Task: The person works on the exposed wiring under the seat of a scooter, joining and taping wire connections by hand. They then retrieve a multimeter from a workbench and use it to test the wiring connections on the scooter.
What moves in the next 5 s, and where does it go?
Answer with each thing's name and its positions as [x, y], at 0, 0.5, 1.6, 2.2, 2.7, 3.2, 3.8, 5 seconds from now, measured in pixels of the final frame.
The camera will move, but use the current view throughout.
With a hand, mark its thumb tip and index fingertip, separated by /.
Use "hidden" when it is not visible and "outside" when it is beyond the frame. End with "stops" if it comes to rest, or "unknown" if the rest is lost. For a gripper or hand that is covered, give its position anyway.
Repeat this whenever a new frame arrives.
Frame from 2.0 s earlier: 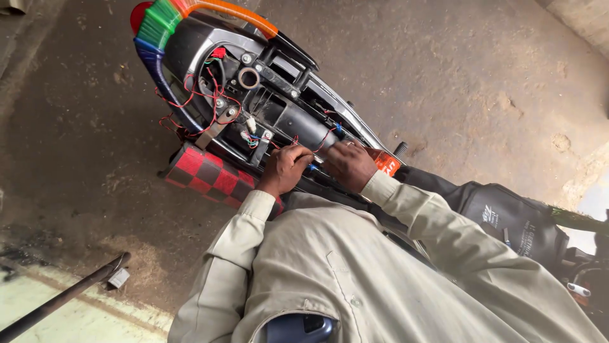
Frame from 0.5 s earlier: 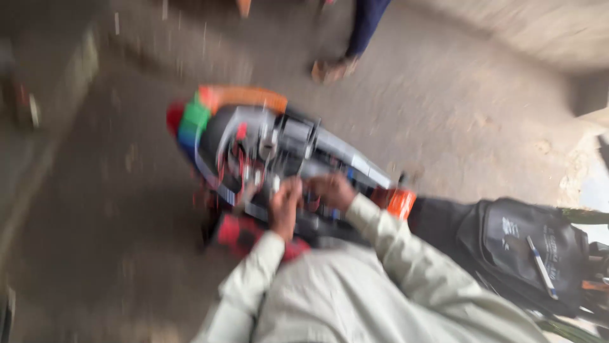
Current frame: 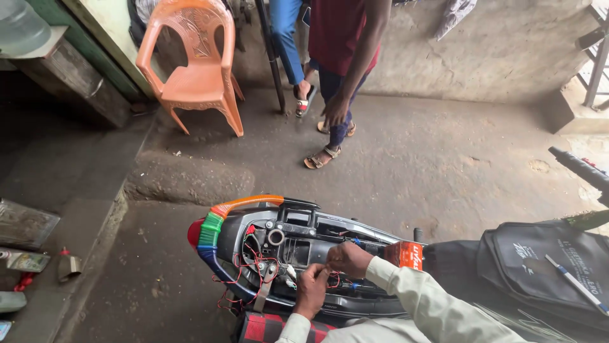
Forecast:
red and black twisted wires: [329, 273] [327, 271] [334, 256] [336, 258] [336, 258] stops
left hand: [330, 268]/[329, 273] [322, 264]/[326, 267] [331, 255]/[329, 249] [333, 255]/[335, 250] [335, 255]/[334, 254] [332, 259]/[334, 254] [333, 264]/[330, 263] [334, 261]/[335, 260]
right hand: [329, 267]/[331, 264] [325, 268]/[323, 264] [336, 254]/[335, 253] [338, 254]/[336, 253] [338, 255]/[337, 257] stops

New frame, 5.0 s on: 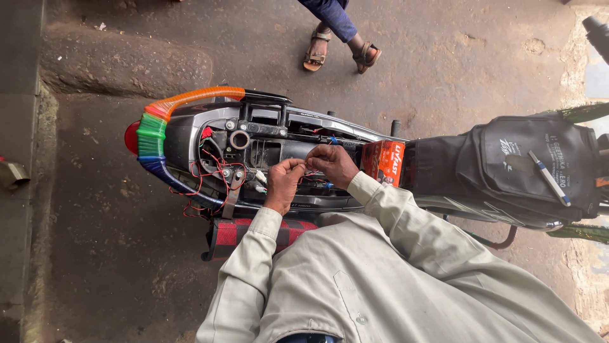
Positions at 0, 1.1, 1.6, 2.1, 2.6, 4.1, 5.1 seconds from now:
blue electrical tape roll: [240, 139] [240, 139] [240, 139] [240, 139] [240, 139] [234, 140] [297, 183]
red and black twisted wires: [307, 168] [304, 171] [299, 174] [300, 170] [298, 168] [265, 185] [292, 174]
left hand: [306, 166]/[307, 165] [301, 168]/[303, 170] [295, 171]/[297, 171] [295, 161]/[295, 160] [285, 155]/[285, 155] [251, 195]/[250, 190] [296, 178]/[295, 171]
right hand: [309, 161]/[308, 162] [305, 164]/[304, 164] [302, 168]/[299, 169] [303, 168]/[302, 165] [392, 118]/[388, 116] [249, 144]/[238, 141] [318, 184]/[306, 186]

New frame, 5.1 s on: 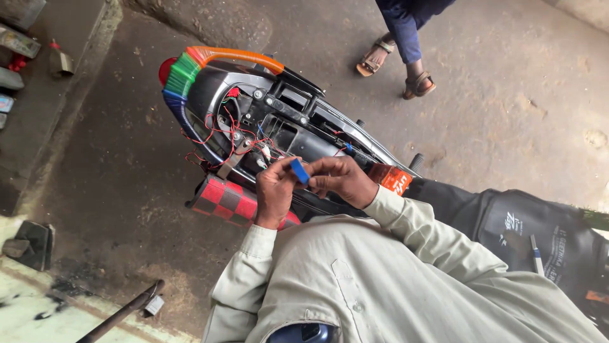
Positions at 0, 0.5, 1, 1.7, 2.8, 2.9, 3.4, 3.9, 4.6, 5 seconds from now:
blue electrical tape roll: [299, 171] [309, 180] [317, 193] [307, 205] [273, 173] [274, 174] [301, 178] [314, 170] [327, 177] [371, 197]
left hand: [299, 167]/[301, 160] [311, 193]/[311, 177] [320, 207]/[318, 191] [310, 217]/[307, 202] [268, 168]/[263, 153] [271, 165]/[267, 148] [302, 162]/[303, 149] [312, 151]/[315, 141] [305, 168]/[309, 154] [359, 191]/[361, 180]
right hand: [315, 180]/[304, 178] [347, 196]/[341, 186] [333, 201]/[332, 190] [322, 208]/[321, 199] [331, 178]/[327, 181] [339, 175]/[327, 174] [315, 193]/[311, 196] [328, 189]/[317, 183] [365, 208]/[358, 192] [379, 208]/[372, 205]

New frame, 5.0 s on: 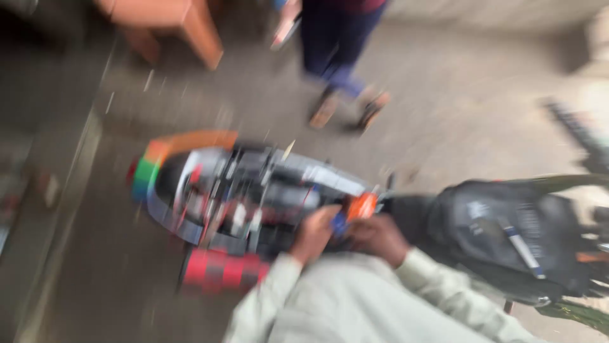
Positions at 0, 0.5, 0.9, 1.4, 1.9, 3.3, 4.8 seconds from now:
blue electrical tape roll: [340, 223] [529, 237] [527, 241] [515, 238] [500, 234] stops
red and black twisted wires: hidden [268, 207] [265, 208] [260, 207] [260, 207] [299, 196] [300, 197]
left hand: [332, 221]/[332, 211] [236, 200]/[236, 200] [241, 191]/[240, 195] [229, 208]/[234, 208] [241, 200]/[242, 196] [292, 199]/[296, 190] [302, 199]/[301, 189]
right hand: [352, 232]/[347, 231] [521, 239]/[527, 240] [522, 252]/[524, 244] unknown

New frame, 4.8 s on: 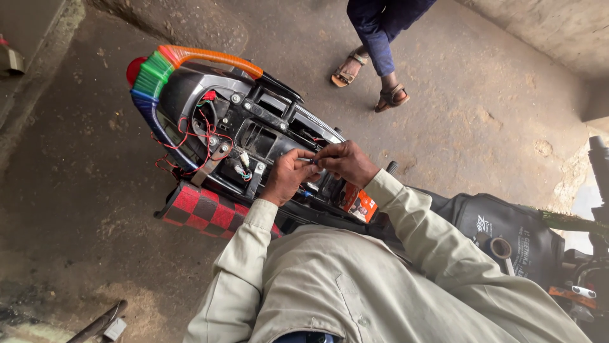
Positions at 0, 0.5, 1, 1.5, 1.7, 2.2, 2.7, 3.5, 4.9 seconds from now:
left hand: [317, 166]/[316, 154] [317, 158]/[316, 156] [315, 155]/[315, 151] [312, 154]/[314, 151] stops

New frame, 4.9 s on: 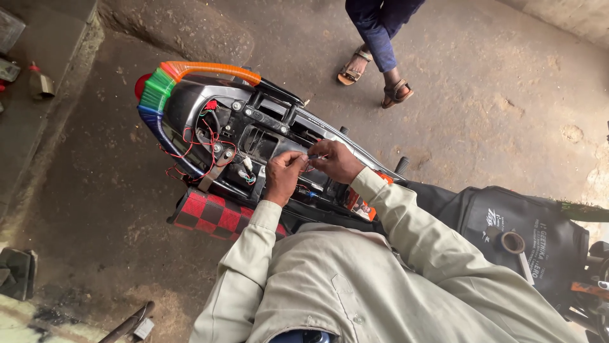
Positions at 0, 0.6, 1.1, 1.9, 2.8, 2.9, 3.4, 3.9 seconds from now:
left hand: [305, 155]/[308, 156] [301, 154]/[303, 155] [309, 161]/[309, 156] [307, 159]/[302, 138] [309, 165]/[308, 158] [310, 166]/[312, 163] [307, 164]/[313, 168] [308, 161]/[307, 162]
right hand: [313, 161]/[308, 154] [302, 177]/[302, 171] [309, 161]/[310, 154] [311, 158]/[310, 155] [316, 166]/[317, 163] [315, 164]/[316, 162] [315, 168]/[315, 166] [312, 171]/[316, 167]

